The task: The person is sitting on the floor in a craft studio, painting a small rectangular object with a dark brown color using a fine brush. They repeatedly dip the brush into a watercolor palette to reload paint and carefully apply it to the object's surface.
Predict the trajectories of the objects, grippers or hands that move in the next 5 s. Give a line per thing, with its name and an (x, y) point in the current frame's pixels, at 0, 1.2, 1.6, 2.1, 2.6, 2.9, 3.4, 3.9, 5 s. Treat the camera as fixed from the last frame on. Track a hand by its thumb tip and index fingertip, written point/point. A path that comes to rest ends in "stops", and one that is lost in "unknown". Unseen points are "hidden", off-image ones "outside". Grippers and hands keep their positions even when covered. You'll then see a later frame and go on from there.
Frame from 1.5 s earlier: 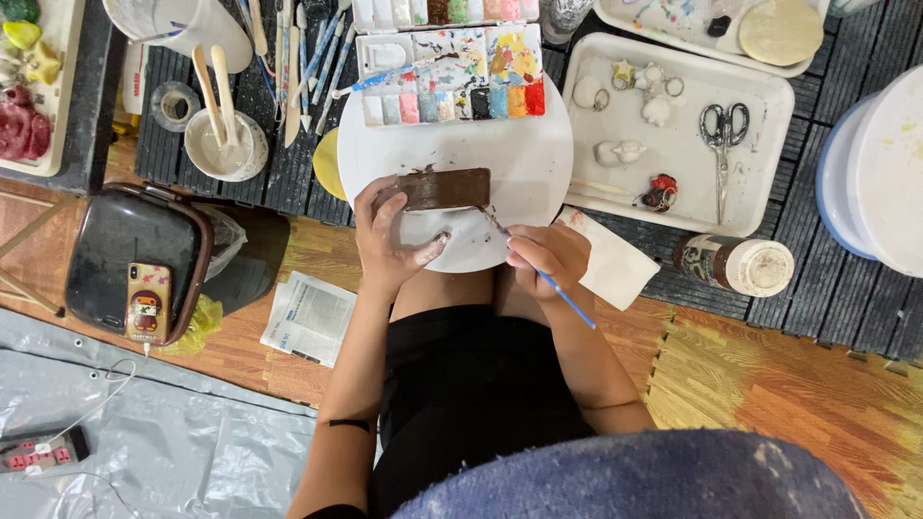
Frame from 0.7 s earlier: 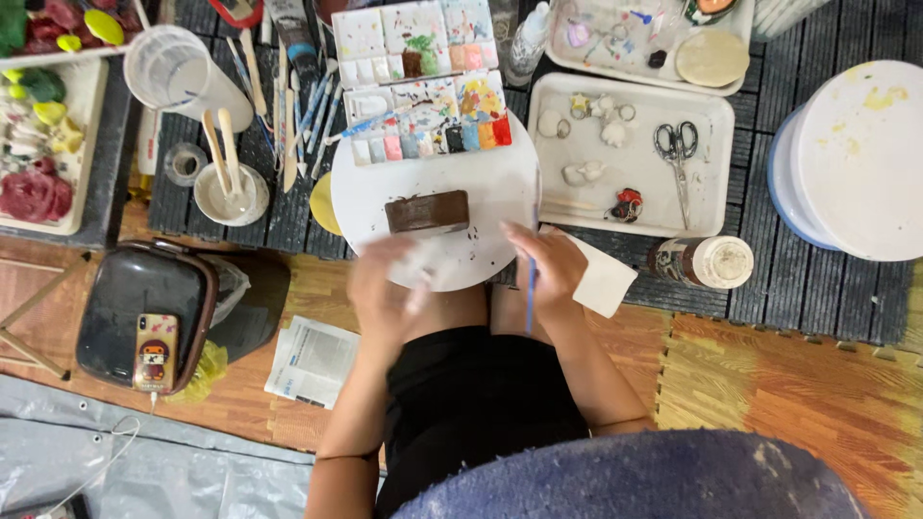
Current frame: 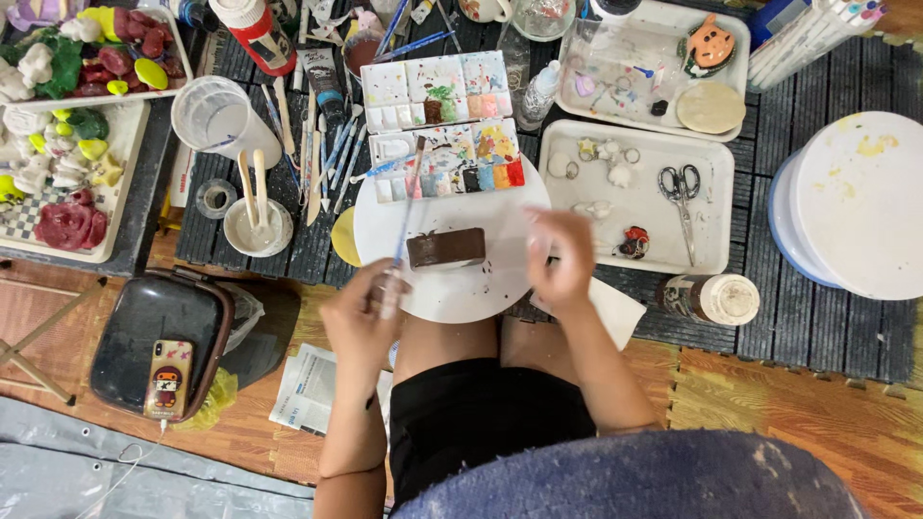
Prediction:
fine blue-handled paintbrush: (407, 213) (399, 165) (397, 168) (397, 166) (394, 155) (390, 142) (434, 113) (486, 89) (552, 151)
small clear squeeze bottle: (539, 95) (468, 96) (463, 101) (530, 42) (557, 80) (553, 88) stops
left hand: (398, 274)/(395, 260) (390, 186)/(383, 175) (391, 186)/(383, 175) (390, 184)/(381, 171) (386, 172)/(382, 157) (381, 158)/(381, 141) (419, 142)/(410, 99) (393, 232)/(386, 216) (411, 231)/(400, 196)
right hand: (537, 235)/(537, 223) (482, 137)/(433, 100) (482, 123)/(437, 92) (517, 67)/(539, 2) (536, 85)/(572, 41) (552, 82)/(602, 52) (432, 113)/(430, 100) (487, 84)/(480, 91) (579, 161)/(568, 153)

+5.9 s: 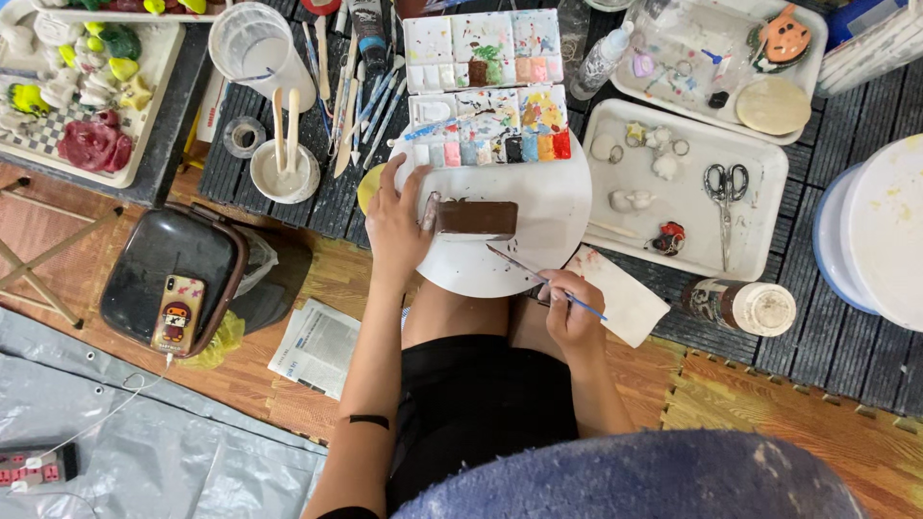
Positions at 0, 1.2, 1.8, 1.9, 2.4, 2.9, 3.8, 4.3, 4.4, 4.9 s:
right hand: (555, 283)/(557, 279) (561, 285)/(555, 283) (538, 276)/(536, 274) (546, 281)/(543, 278) (568, 281)/(561, 279) (534, 261)/(550, 261) (549, 264)/(551, 265) (546, 268)/(546, 267) (548, 270)/(548, 269) (534, 267)/(536, 267)

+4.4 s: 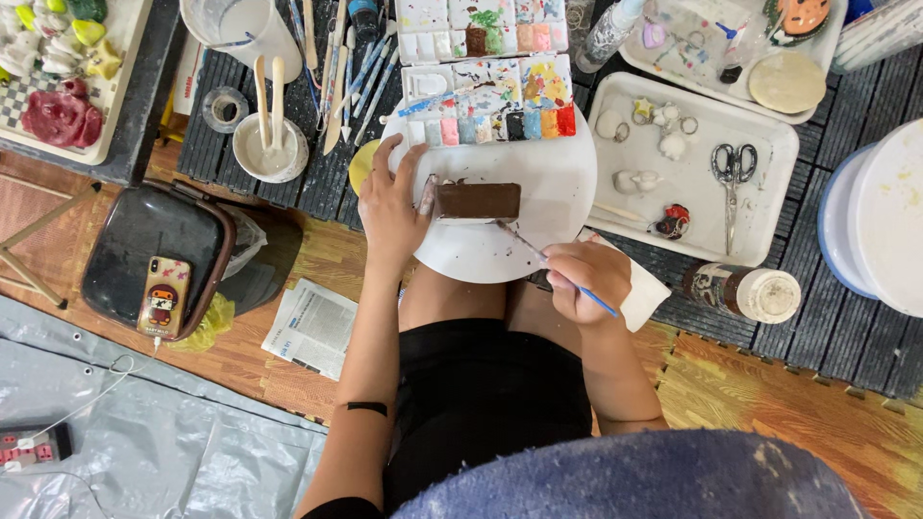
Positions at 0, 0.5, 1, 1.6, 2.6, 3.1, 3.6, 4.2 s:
fine blue-handled paintbrush: (557, 268) (542, 262) (554, 269) (537, 260) (539, 272) (527, 262) (544, 263) (540, 265)
right hand: (554, 258)/(554, 257) (538, 254)/(540, 254) (545, 259)/(550, 258) (528, 255)/(534, 252) (529, 266)/(536, 265) (504, 262)/(527, 249) (549, 253)/(541, 256) (545, 255)/(540, 259)

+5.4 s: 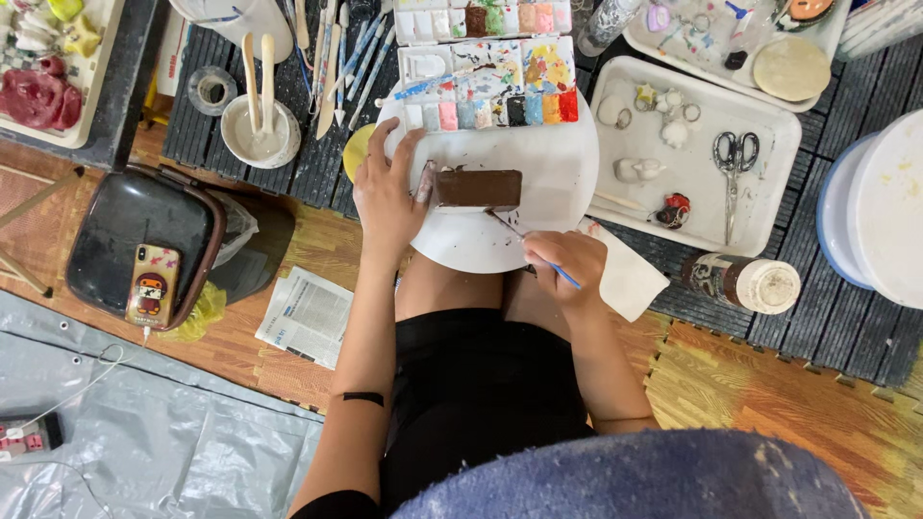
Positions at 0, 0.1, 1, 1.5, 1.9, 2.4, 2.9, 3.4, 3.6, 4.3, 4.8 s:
fine blue-handled paintbrush: (534, 249) (541, 255) (553, 254) (543, 253) (546, 253) (567, 254) (529, 40) (524, 46) (593, 89) (541, 257) (531, 253)
right hand: (529, 239)/(531, 243) (540, 245)/(538, 247) (556, 246)/(549, 249) (544, 249)/(535, 247) (544, 244)/(537, 245) (574, 252)/(563, 246) (530, 43)/(521, 36) (532, 53)/(522, 43) (595, 96)/(596, 85) (530, 247)/(538, 245) (517, 240)/(526, 240)

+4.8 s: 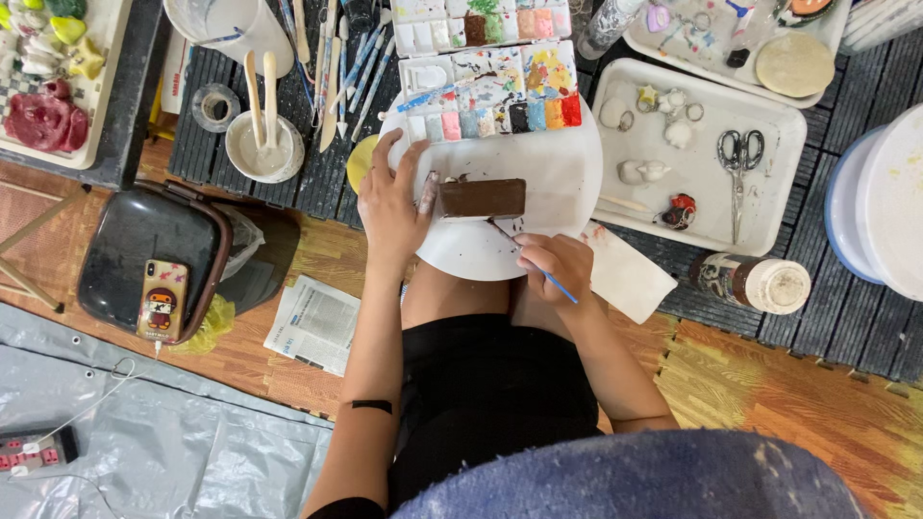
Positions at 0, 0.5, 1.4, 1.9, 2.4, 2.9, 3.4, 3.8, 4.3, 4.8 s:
fine blue-handled paintbrush: (534, 261) (529, 265) (575, 260) (532, 222) (533, 213) (525, 239) (529, 245) (514, 247) (522, 246) (558, 74)
left hand: (434, 181)/(423, 142) (434, 180)/(423, 143) (429, 174)/(415, 137) (404, 209)/(393, 164) (421, 232)/(412, 182) (425, 229)/(431, 178) (430, 223)/(431, 173) stops
right hand: (519, 248)/(529, 248) (515, 257)/(525, 254) (578, 256)/(574, 248) (529, 222)/(536, 216) (537, 211)/(530, 206) (503, 229)/(511, 225) (514, 231)/(514, 227) (499, 235)/(503, 232) (504, 234)/(503, 231) (559, 72)/(553, 58)

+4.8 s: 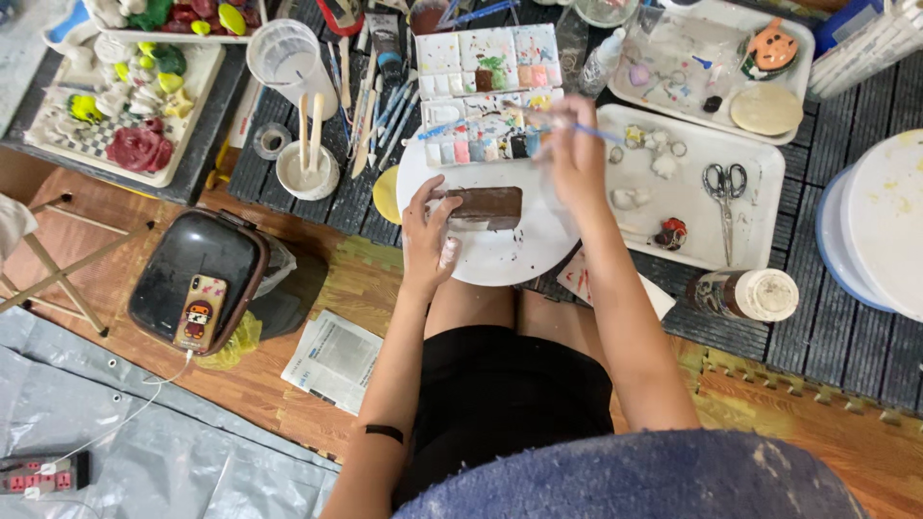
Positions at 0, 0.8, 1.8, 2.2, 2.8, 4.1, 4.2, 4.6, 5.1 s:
fine blue-handled paintbrush: (562, 124) (547, 61) (538, 262) (543, 256) (540, 249) (550, 249) (557, 250) (570, 244) (556, 242)
right hand: (563, 122)/(558, 113) (543, 61)/(540, 57) (522, 253)/(526, 247) (529, 245)/(535, 242) (525, 239)/(531, 235) (531, 233)/(535, 230) (532, 233)/(536, 229) (547, 228)/(548, 224) (540, 229)/(541, 227)

